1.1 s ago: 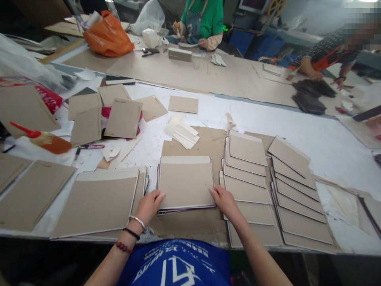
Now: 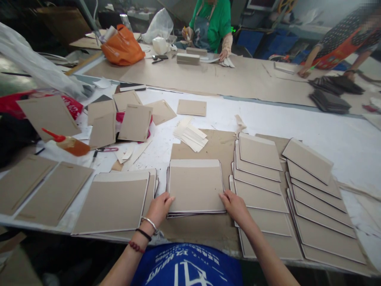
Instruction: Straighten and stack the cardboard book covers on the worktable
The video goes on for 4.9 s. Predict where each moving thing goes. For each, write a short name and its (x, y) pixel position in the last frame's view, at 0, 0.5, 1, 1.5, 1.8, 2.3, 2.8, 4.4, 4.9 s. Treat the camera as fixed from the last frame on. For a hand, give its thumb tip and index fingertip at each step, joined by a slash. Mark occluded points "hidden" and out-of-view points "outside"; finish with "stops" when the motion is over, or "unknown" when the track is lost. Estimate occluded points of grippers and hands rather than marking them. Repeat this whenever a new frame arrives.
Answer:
left hand: (172, 198)/(169, 206) (173, 197)/(168, 206) (173, 198)/(168, 206) (172, 199)/(168, 195) (170, 202)/(190, 196) (183, 204)/(190, 193) (186, 205)/(191, 193) (176, 198)/(177, 190) (179, 198)/(179, 189)
right hand: (222, 194)/(223, 201) (222, 195)/(223, 200) (222, 195)/(223, 200) (222, 195)/(222, 200) (222, 195)/(223, 201) (222, 195)/(223, 200) (195, 188)/(201, 171) (228, 189)/(216, 190) (228, 189)/(226, 198)

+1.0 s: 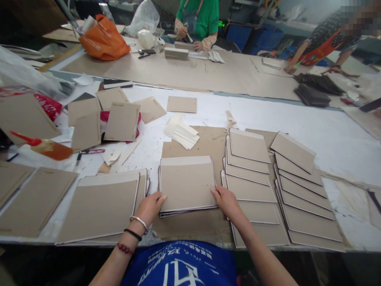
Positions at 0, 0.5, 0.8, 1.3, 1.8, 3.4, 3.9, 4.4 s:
tan cardboard cover with pale border: (188, 184) (187, 185) (187, 184) (187, 183) (185, 183) (188, 187) (188, 186) (195, 180)
left hand: (164, 197)/(159, 205) (164, 198)/(159, 195) (162, 201)/(181, 194) (175, 202)/(182, 190) (179, 203)/(183, 191) (166, 197)/(169, 189) (170, 197)/(170, 188) (179, 186)/(178, 181)
right hand: (214, 190)/(215, 196) (214, 190)/(214, 196) (213, 190)/(215, 196) (214, 190)/(215, 195) (187, 185)/(192, 168) (218, 184)/(207, 186) (219, 184)/(217, 193) (227, 177)/(219, 182)

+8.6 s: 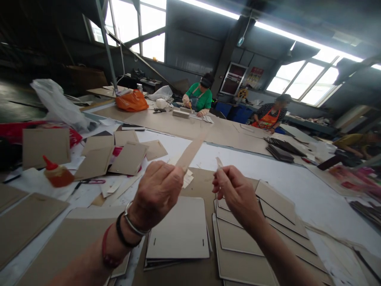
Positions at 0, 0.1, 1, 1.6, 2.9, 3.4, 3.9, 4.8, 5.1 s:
tan cardboard cover panel: (189, 154) (182, 156) (179, 218) (179, 226) stops
left hand: (182, 179)/(185, 178) (171, 173)/(171, 174) (153, 243)/(151, 260) (153, 246)/(147, 264) (153, 247)/(144, 265) (152, 248)/(144, 264) (152, 249)/(144, 266) (152, 249)/(149, 251) (147, 251)/(170, 239)
right hand: (215, 173)/(213, 180) (215, 185)/(210, 191) (205, 222)/(209, 230) (204, 230)/(206, 238) stops

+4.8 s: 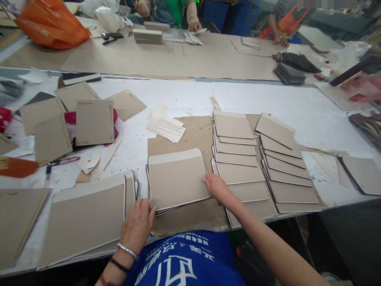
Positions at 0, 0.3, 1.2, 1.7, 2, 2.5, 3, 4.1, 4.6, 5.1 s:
tan cardboard cover panel: (178, 182) (179, 182) (180, 181) (177, 181) (179, 180) (175, 181) (178, 181) (169, 184) (167, 185) (171, 179)
left hand: (154, 207)/(152, 208) (150, 209)/(170, 195) (162, 208)/(171, 196) (163, 209)/(172, 196) (164, 208)/(171, 195) (168, 208)/(171, 193) (155, 198)/(149, 188) (157, 199)/(155, 190) (157, 197)/(154, 189) (154, 189)/(156, 185)
right hand: (204, 179)/(205, 182) (204, 179)/(205, 182) (204, 179)/(205, 182) (205, 179)/(205, 182) (202, 176)/(206, 176) (177, 180)/(176, 165) (208, 178)/(205, 174) (200, 181)/(198, 180) (199, 180)/(198, 180) (197, 178)/(196, 178)

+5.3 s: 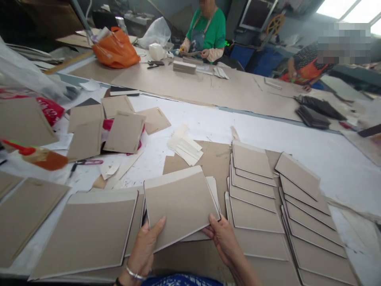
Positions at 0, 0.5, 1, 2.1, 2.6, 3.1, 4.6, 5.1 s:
tan cardboard cover panel: (180, 209) (180, 211) (183, 209) (184, 209) (202, 156) (208, 144) stops
left hand: (167, 218)/(165, 210) (167, 219)/(165, 211) (170, 217)/(168, 211) (161, 208)/(165, 204) (180, 172)/(179, 171) (176, 190)/(178, 181) (115, 216)/(97, 205) (115, 215)/(97, 204)
right hand: (210, 213)/(207, 211) (210, 210)/(206, 208) (209, 196)/(209, 202) (211, 194)/(209, 199) (224, 153)/(221, 155) (225, 140)/(225, 140) unknown

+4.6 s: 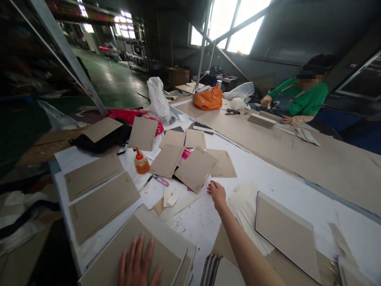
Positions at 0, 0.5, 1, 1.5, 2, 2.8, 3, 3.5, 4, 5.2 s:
tan cardboard sheet with glue lines: (196, 168) (205, 172) (225, 274) outside hidden hidden outside outside outside outside
left hand: (156, 265)/(153, 241) (157, 264)/(154, 240) outside outside outside unknown

